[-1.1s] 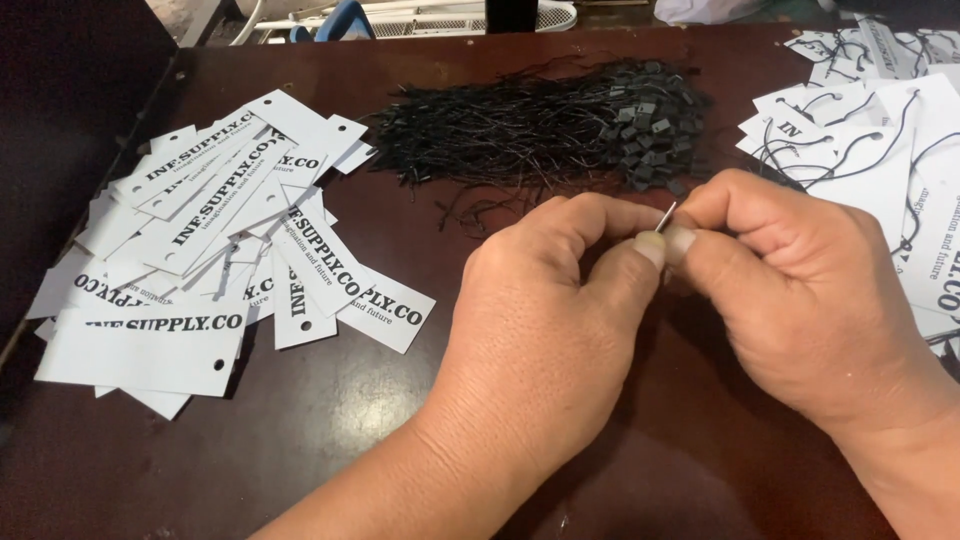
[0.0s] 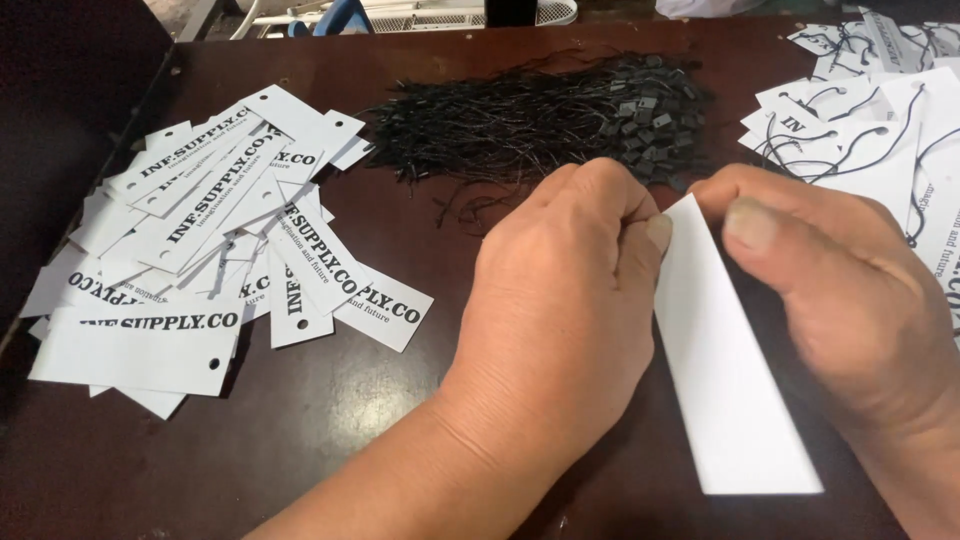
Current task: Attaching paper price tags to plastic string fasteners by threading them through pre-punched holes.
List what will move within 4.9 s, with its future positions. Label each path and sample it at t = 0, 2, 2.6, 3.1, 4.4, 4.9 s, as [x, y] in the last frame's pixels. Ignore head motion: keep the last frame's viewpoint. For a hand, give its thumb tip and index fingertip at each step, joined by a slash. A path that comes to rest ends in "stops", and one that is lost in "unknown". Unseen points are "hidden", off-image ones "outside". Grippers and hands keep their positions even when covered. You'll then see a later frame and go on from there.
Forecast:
white paper tag with black string: [732, 353] hidden [893, 264] [893, 264] hidden hidden
black string fastener: hidden hidden hidden hidden [604, 195] [650, 189]
left hand: [651, 227]/[634, 248] [587, 235]/[608, 234] [419, 198]/[435, 194] [434, 207]/[445, 210] [556, 218]/[560, 171] [609, 207]/[611, 200]

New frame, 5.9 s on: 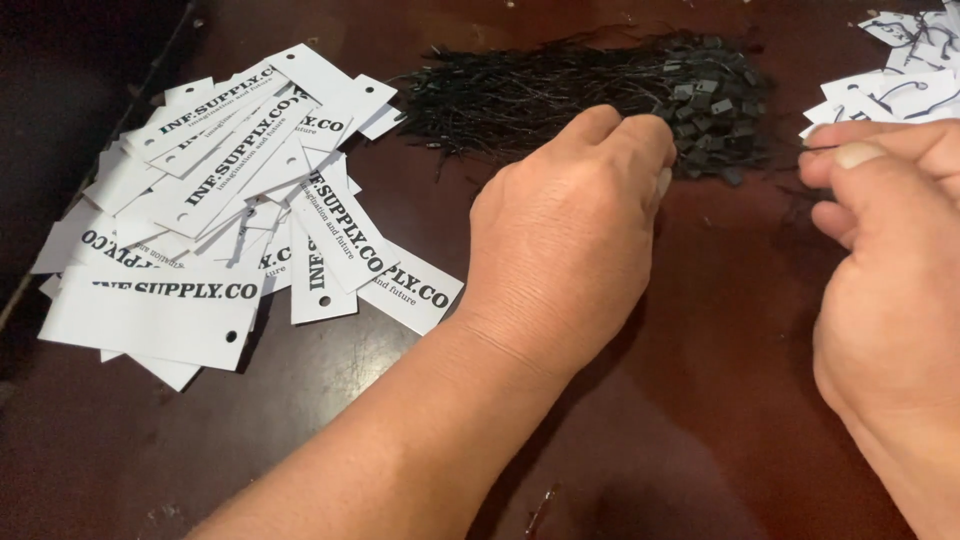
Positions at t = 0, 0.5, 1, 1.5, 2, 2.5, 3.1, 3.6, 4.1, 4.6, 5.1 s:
black string fastener: [758, 171] [733, 190] [720, 178] [718, 201] [708, 216] [677, 218] [673, 221] [673, 222] [675, 219] [673, 218] [682, 220]
white printed paper tag: [240, 159] [240, 159] [240, 159] [240, 159] [240, 159] [240, 159] [254, 116] [233, 128] [233, 141] [361, 156] [606, 103]
left hand: [635, 178]/[632, 195] [681, 207]/[686, 175] [680, 195]/[667, 186] [665, 203]/[681, 179] [693, 183]/[695, 127] [652, 147]/[631, 130] [266, 142]/[192, 153] [257, 160]/[195, 160] [253, 184]/[191, 215] [347, 178]/[371, 144] [542, 151]/[601, 110]
right hand: [849, 166]/[819, 170] [720, 207]/[736, 114] [743, 182]/[736, 177] [755, 188]/[758, 144] [687, 220]/[696, 211] [692, 230]/[684, 231] [693, 229]/[687, 244] [694, 232]/[686, 246] [693, 230]/[686, 247] [690, 229]/[686, 246] [702, 226]/[696, 237]

